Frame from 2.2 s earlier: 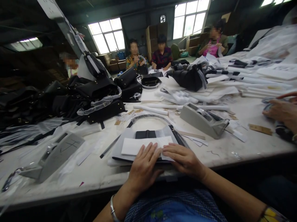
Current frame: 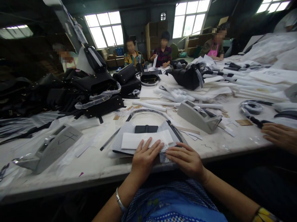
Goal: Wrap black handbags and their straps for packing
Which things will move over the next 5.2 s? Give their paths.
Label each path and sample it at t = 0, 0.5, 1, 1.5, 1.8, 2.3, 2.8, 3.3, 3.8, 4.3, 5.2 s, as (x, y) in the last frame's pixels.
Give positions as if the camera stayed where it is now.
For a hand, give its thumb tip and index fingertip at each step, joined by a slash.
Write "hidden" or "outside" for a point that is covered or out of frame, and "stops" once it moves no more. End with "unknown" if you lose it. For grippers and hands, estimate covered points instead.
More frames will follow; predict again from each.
translucent wrapping strip: (164, 154) (166, 151) (166, 147) (164, 168) (168, 172) (164, 146) (163, 144) (165, 142) (166, 141) stops
left hand: (156, 153)/(163, 144) (164, 157)/(166, 145) (160, 152)/(166, 146) (160, 152)/(165, 145) (160, 151)/(165, 145) (160, 151)/(163, 148) (158, 149)/(162, 145) (156, 151)/(163, 143) (154, 152)/(163, 144) (153, 150)/(163, 144) (157, 150)/(163, 142)
right hand: (174, 159)/(165, 156) (174, 159)/(167, 156) (180, 166)/(172, 162) (170, 171)/(164, 171) (174, 181)/(166, 181) (164, 141)/(161, 143) (161, 138)/(162, 137) (185, 117)/(184, 116) (200, 109)/(205, 114) (226, 105)/(223, 113) (224, 134)/(217, 135)

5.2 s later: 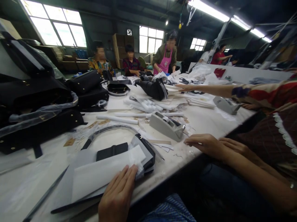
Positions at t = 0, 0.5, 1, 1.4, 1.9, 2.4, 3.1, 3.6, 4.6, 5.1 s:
black handbag with white foam padding: (111, 168) (108, 168) (107, 168) (111, 167) (112, 166) (113, 167) (114, 164) (117, 161) (101, 156) (88, 152)
translucent wrapping strip: (138, 163) (126, 170) (125, 171) (127, 166) (131, 165) (135, 169) (137, 165) (96, 140) stops
left hand: (129, 181)/(136, 168) (132, 178)/(135, 166) (131, 180)/(136, 169) (131, 181)/(137, 168) (131, 180)/(137, 169) (131, 179)/(138, 170) (90, 196)/(101, 173) (93, 192)/(99, 175) (91, 189)/(82, 173) (76, 189)/(53, 180)
right hand: (189, 144)/(185, 145) (139, 170)/(146, 163) (130, 173)/(133, 162) (134, 160)/(135, 146) (127, 150)/(121, 136) (129, 146)/(124, 143) (147, 168)/(132, 159) (134, 190)/(134, 186) (98, 185)/(92, 176) (142, 132)/(141, 128)

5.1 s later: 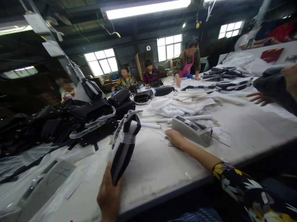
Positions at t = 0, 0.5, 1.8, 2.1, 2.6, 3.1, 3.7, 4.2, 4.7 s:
black handbag with white foam padding: (124, 148) (127, 147) (153, 152) (154, 156) (150, 159) (152, 159) (156, 154) (154, 153) (153, 155)
translucent wrapping strip: (166, 133) (160, 144) (148, 191) (147, 137) (137, 138) (131, 136) (147, 168) (148, 181) (151, 177)
left hand: (119, 174)/(107, 163) (119, 174)/(108, 163) (135, 179)/(143, 171) (143, 176)/(150, 168) (145, 177)/(152, 170) (147, 178)/(154, 169) (144, 179)/(145, 170) (146, 181)/(149, 169) (145, 180)/(149, 169)
right hand: (164, 136)/(164, 132) (162, 158)/(159, 160) (164, 207)/(146, 206) (150, 148)/(145, 145) (138, 140)/(139, 138) (129, 131)/(130, 135) (151, 171)/(139, 170) (148, 171)/(144, 170) (134, 158)/(141, 158)

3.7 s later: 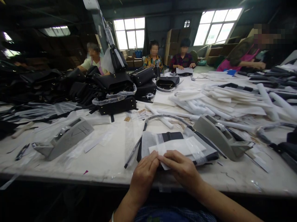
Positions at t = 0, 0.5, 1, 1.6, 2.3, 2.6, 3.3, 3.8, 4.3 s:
translucent wrapping strip: (163, 157) (164, 171) (165, 167) (165, 169) (164, 167) (164, 169) (169, 193) (161, 157) (161, 156)
left hand: (157, 166)/(159, 158) (158, 168)/(165, 160) (157, 167)/(165, 159) (158, 168)/(165, 160) (158, 169)/(165, 160) (158, 170)/(165, 160) (157, 169)/(165, 160) (158, 170)/(162, 165) (157, 170)/(164, 161)
right hand: (169, 162)/(157, 157) (167, 163)/(163, 160) (148, 142)/(153, 144) (154, 141)/(154, 140) (174, 199)/(167, 187) (170, 187)/(162, 184) (181, 213)/(172, 209) (159, 148)/(157, 149) (158, 148)/(158, 148)

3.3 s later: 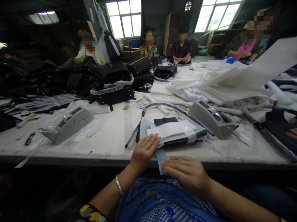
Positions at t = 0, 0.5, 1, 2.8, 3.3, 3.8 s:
black handbag with white foam padding: (170, 130) (170, 130) (169, 129) hidden (169, 131) (163, 130)
translucent wrapping strip: (162, 160) (157, 136) (157, 137) hidden (158, 139) (158, 138)
right hand: (171, 173)/(164, 171) (155, 129)/(153, 130) (155, 130)/(155, 130) (248, 133)/(246, 137) (272, 143)/(262, 143) (165, 137)/(169, 136)

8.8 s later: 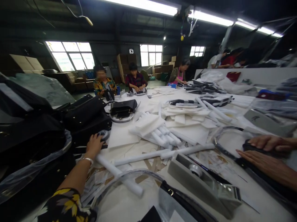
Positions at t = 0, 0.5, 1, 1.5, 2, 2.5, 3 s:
black handbag with white foam padding: (167, 211) (162, 213) outside outside (150, 198) (141, 210) outside
coiled strap in plastic wrap: (103, 135) (96, 152) (85, 182) outside (88, 194) (80, 216) hidden

